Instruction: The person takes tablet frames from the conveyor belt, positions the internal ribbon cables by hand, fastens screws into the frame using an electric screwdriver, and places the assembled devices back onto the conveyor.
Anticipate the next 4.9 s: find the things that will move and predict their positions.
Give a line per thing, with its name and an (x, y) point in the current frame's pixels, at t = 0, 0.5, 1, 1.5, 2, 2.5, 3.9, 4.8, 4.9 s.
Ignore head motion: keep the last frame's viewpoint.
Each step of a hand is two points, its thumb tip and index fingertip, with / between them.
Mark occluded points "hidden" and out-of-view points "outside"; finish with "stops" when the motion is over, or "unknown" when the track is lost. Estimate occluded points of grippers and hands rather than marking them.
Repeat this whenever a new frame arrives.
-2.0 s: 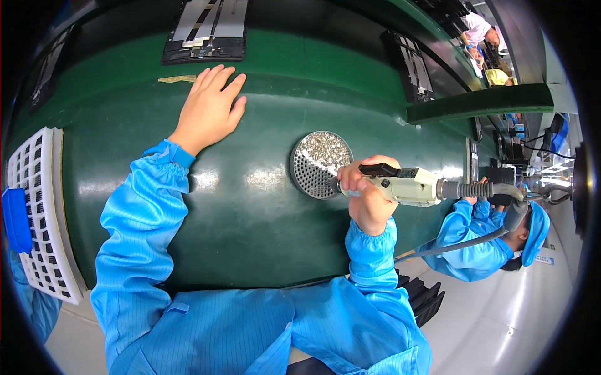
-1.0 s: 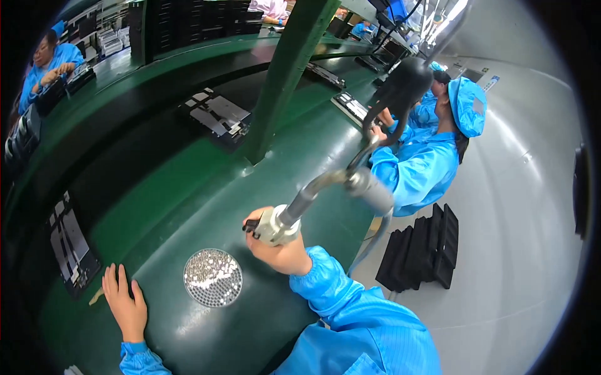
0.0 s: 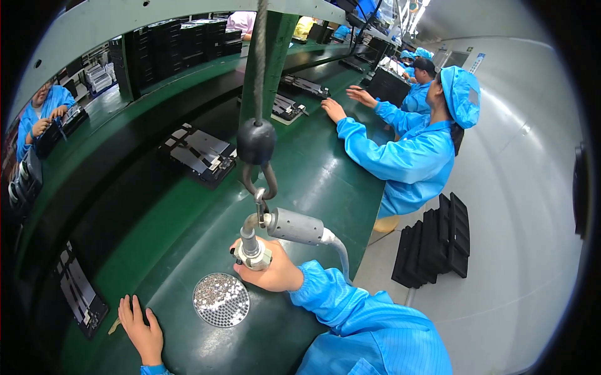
beige electric screwdriver: (252, 254) (250, 260) (248, 256) (257, 250) (256, 245) (256, 245) (276, 224) (257, 287) (245, 309)
black and silver tablet frame with ribbon cables: (200, 154) (200, 154) (200, 154) (200, 154) (200, 154) (163, 176) (150, 364) (152, 347) (153, 346)
left hand: (146, 315)/(132, 299) (148, 312)/(135, 297) (146, 312)/(133, 297) (148, 309)/(135, 293) (197, 209)/(187, 191) (175, 204)/(173, 189) (219, 361)/(212, 352) (228, 364)/(219, 358) (227, 363)/(218, 357)
right hand: (236, 270)/(233, 251) (234, 277)/(232, 260) (233, 275)/(229, 255) (235, 270)/(235, 249) (238, 263)/(234, 245) (237, 263)/(238, 249) (249, 246)/(247, 227) (241, 292)/(227, 266) (242, 315)/(218, 285)

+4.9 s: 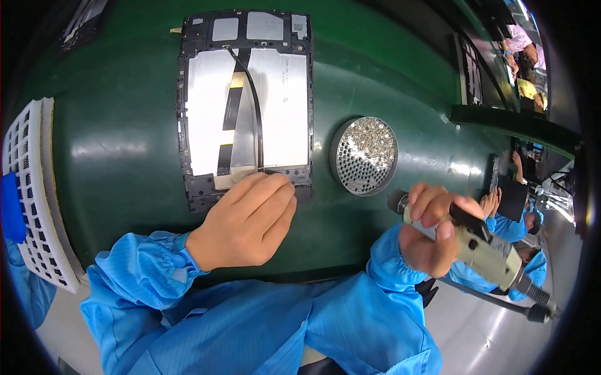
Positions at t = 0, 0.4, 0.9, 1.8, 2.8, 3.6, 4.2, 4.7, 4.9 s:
beige electric screwdriver: (472, 246) (433, 276) (422, 266) (405, 258) (455, 222) (452, 263) (398, 266) (410, 274) (424, 212)
black and silver tablet frame with ribbon cables: (246, 110) (243, 108) (247, 109) (244, 107) (264, 104) (260, 108) (250, 109) (273, 89) (387, 144)
left hand: (280, 217)/(286, 202) (279, 216)/(284, 200) (280, 220)/(286, 205) (283, 204)/(289, 189) (291, 207)/(309, 189) (289, 206)/(290, 199) (282, 208)/(283, 200) (288, 212)/(295, 198) (276, 201)/(289, 188)
right hand: (446, 236)/(468, 194) (384, 258)/(422, 224) (366, 254)/(406, 219) (342, 235)/(377, 205) (410, 205)/(433, 180) (417, 255)/(458, 222) (340, 247)/(370, 211) (336, 231)/(359, 210) (383, 186)/(405, 170)

